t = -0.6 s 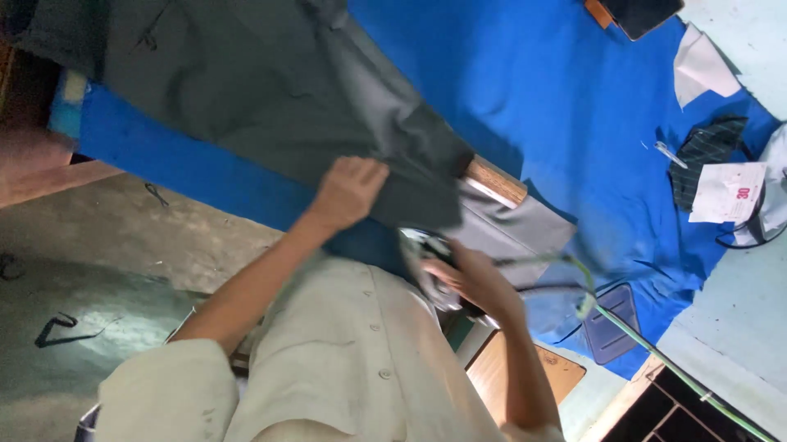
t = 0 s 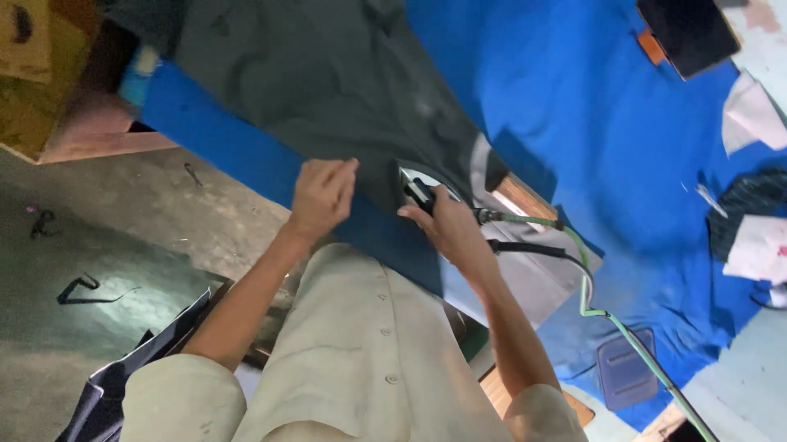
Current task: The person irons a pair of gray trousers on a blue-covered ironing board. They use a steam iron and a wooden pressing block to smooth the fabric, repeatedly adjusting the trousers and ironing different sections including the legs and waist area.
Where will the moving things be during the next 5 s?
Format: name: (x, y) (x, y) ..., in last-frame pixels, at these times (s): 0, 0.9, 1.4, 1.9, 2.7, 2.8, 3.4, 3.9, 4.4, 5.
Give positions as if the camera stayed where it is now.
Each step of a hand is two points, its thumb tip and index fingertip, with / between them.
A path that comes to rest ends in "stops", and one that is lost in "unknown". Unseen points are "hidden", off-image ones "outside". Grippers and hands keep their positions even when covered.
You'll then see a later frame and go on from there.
steam iron: (433, 200) (396, 178) (399, 201) (353, 188) (370, 179) (370, 180) (369, 176) (376, 170) (446, 205) (429, 199)
wooden pressing block: (523, 199) (523, 199) (523, 199) (523, 199) (523, 199) (523, 199) (528, 193) (426, 58) (353, 145) (357, 143)
left hand: (354, 178)/(361, 163) (314, 129)/(315, 109) (329, 163)/(308, 128) (250, 159)/(244, 140) (501, 148)/(508, 131) (527, 176)/(543, 155) (531, 210)/(583, 213) (440, 89)/(469, 28) (374, 163)/(387, 126) (381, 163)/(387, 124)
right hand: (401, 211)/(433, 201) (353, 177)/(383, 175) (363, 204)/(391, 200) (311, 199)/(349, 190) (315, 179)/(332, 176) (314, 181)/(331, 173) (335, 171)/(335, 166) (333, 179)/(354, 165) (411, 223)/(438, 210) (392, 210)/(419, 206)

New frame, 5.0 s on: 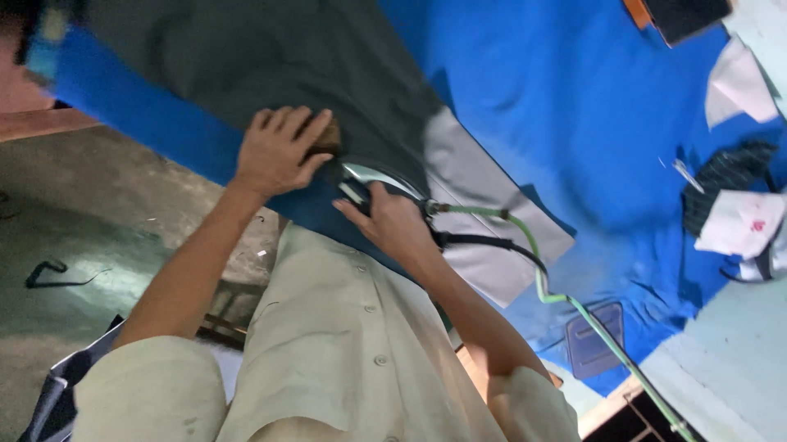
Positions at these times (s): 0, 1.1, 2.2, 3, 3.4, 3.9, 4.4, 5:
steam iron: (382, 195) (418, 236) (380, 213) (481, 279) (413, 229) (401, 238) (483, 296) (511, 316)
wooden pressing block: (304, 133) (300, 149) (283, 136) (374, 208) (287, 148) (310, 154) (384, 204) (429, 245)
left hand: (330, 155)/(333, 113) (331, 169)/(339, 137) (321, 154)/(307, 114) (391, 234)/(404, 205) (326, 159)/(304, 124) (348, 175)/(335, 137) (413, 229)/(423, 201) (444, 274)/(464, 251)
right hand: (341, 209)/(373, 202) (388, 262)/(414, 241) (341, 240)/(373, 221) (463, 298)/(481, 286) (381, 236)/(410, 239) (362, 256)/(388, 241) (456, 320)/(468, 297) (490, 337)/(501, 326)

